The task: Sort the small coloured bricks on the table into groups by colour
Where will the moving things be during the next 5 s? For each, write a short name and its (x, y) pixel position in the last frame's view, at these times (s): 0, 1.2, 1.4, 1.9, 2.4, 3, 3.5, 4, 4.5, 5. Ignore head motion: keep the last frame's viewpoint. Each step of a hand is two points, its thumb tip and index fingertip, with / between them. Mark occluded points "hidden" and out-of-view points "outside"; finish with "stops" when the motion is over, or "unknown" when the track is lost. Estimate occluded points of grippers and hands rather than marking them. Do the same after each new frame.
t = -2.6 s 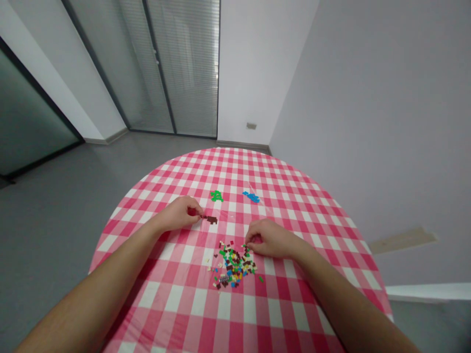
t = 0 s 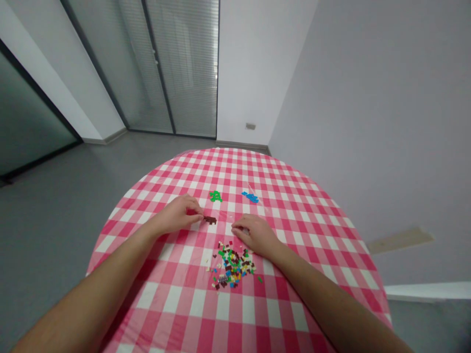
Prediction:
small green brick: (233, 227) (234, 225) (232, 227) (228, 229) (203, 203) (205, 204) (210, 201) stops
left hand: (204, 215)/(205, 220) (211, 220)/(211, 222) (226, 230)/(228, 231) (225, 227)/(226, 231) (201, 202)/(201, 205) (199, 205)/(204, 205) (203, 206)/(210, 202) (203, 203)/(209, 204) (214, 226)/(221, 230) (220, 254)/(220, 261)
right hand: (234, 229)/(232, 231) (236, 226)/(235, 229) (234, 228)/(234, 231) (232, 228)/(231, 232) (237, 223)/(236, 221) (236, 231)/(231, 232) (232, 241)/(228, 244) (255, 247)/(249, 249) (256, 255)/(250, 258) (239, 254)/(230, 256)

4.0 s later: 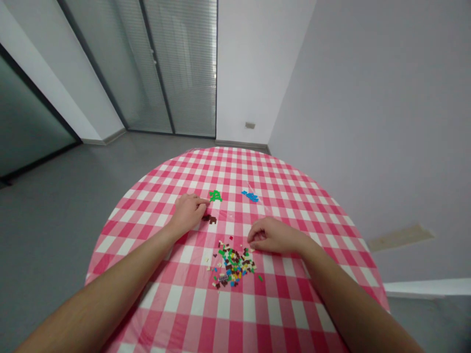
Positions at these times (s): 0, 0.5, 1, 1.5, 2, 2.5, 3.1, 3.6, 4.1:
small green brick: hidden (221, 251) (222, 252) (222, 251) (213, 223) (206, 202) (204, 199) (209, 200) (210, 199)
left hand: (203, 203)/(209, 203) (214, 225)/(221, 229) (220, 253)/(221, 260) (222, 251)/(223, 256) (220, 229)/(223, 233) (206, 203)/(206, 208) (203, 202)/(205, 201) stops
right hand: (256, 245)/(249, 247) (256, 254)/(250, 256) (239, 253)/(230, 255) (250, 251)/(240, 255) (235, 260)/(225, 264) (240, 261)/(231, 267) (239, 263)/(230, 267) (235, 264)/(233, 265) (236, 270)/(230, 271)

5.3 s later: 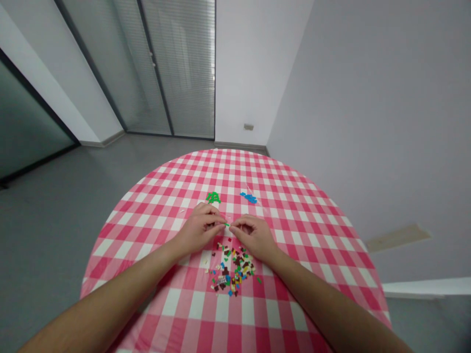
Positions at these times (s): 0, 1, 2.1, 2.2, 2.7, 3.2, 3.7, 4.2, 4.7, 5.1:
small green brick: (227, 226) (206, 202) stops
small green brick: hidden hidden hidden hidden hidden (242, 250) (243, 249) (239, 227) (232, 228) (232, 227)
left hand: (224, 223)/(226, 224) (198, 206)/(204, 204) (199, 207)/(205, 204) (199, 207)/(205, 203) (200, 206)/(205, 203) (200, 211)/(208, 211) (203, 214)/(212, 217) (218, 220)/(223, 222) (231, 230)/(233, 230) (232, 229)/(232, 230)
right hand: (231, 227)/(230, 230) (239, 227)/(236, 229) (236, 232)/(233, 233) (236, 232)/(234, 234) (234, 237)/(229, 238) (243, 242)/(234, 245) (250, 251)/(243, 253) (240, 228)/(240, 232) (235, 227)/(236, 234) (233, 223)/(235, 232)

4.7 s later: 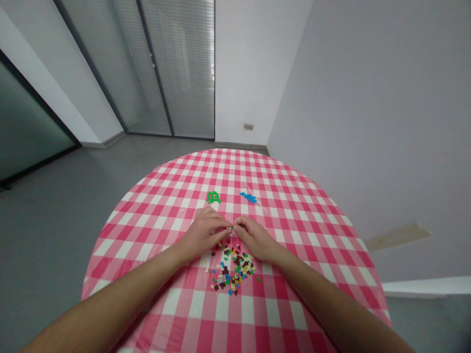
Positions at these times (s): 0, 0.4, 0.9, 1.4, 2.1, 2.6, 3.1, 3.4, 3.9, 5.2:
small green brick: (232, 227) (232, 227) (215, 214) (203, 205) (205, 204) (207, 203) (208, 203) (209, 203) (209, 202) hidden
small brown brick: hidden hidden hidden hidden hidden (228, 242) (228, 243) (227, 244) (227, 245) (234, 231)
left hand: (231, 229)/(232, 229) (232, 228)/(232, 229) (200, 206)/(200, 211) (199, 204)/(201, 207) (202, 206)/(204, 207) (200, 212)/(206, 211) (201, 210)/(209, 209) (200, 211)/(209, 210) (212, 242)/(218, 249) (219, 237)/(221, 243)
right hand: (234, 226)/(236, 233) (233, 223)/(234, 232) (240, 218)/(238, 217) (239, 222)/(236, 216) (238, 224)/(235, 217) (238, 224)/(234, 218) (232, 243)/(226, 243) (235, 243)/(229, 244) (234, 246)/(227, 248) (237, 233)/(234, 233)

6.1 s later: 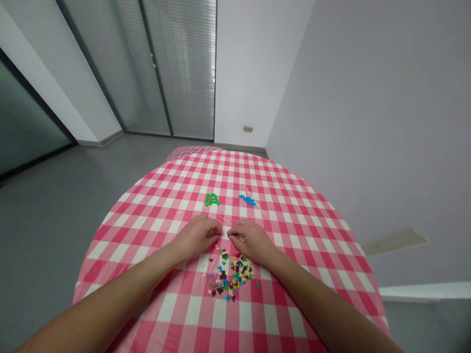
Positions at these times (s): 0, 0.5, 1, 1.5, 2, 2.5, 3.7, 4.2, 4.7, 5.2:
small brown brick: (228, 234) (230, 237) (229, 237) (229, 236) (228, 232) (223, 235) (211, 236) (206, 228) (207, 223) hidden
left hand: (216, 235)/(221, 237) (219, 236)/(220, 238) (221, 236)/(222, 237) (221, 237)/(221, 238) (222, 236)/(222, 238) (223, 237)/(223, 238) (206, 234)/(204, 245) (202, 228)/(201, 236) (205, 223)/(204, 229) (216, 238)/(221, 244)
right hand: (232, 236)/(227, 236) (232, 239)/(231, 243) (229, 241)/(229, 241) (229, 236)/(230, 238) (231, 234)/(232, 237) (227, 239)/(225, 239) (235, 231)/(231, 232) (226, 250)/(225, 253) stops

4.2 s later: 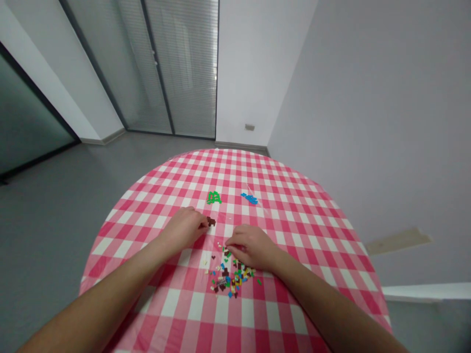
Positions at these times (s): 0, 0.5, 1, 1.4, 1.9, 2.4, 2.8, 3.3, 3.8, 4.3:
small brown brick: (226, 246) (226, 247) (226, 246) (227, 235) (225, 235) (199, 217) (200, 217) (201, 220) stops
left hand: (205, 226)/(203, 234) (208, 221)/(206, 227) (218, 236)/(223, 241) (227, 238)/(226, 243) (224, 234)/(224, 238) (199, 216)/(200, 219) (200, 216)/(202, 220) (200, 218)/(202, 222) (201, 219)/(200, 224) (202, 222)/(204, 227)
right hand: (229, 248)/(227, 251) (230, 249)/(228, 251) (229, 249)/(226, 249) (230, 235)/(230, 238) (229, 236)/(228, 238) (235, 231)/(232, 233) (236, 231)/(233, 234) (236, 239)/(231, 241) (231, 257)/(224, 260) (235, 255)/(227, 250)

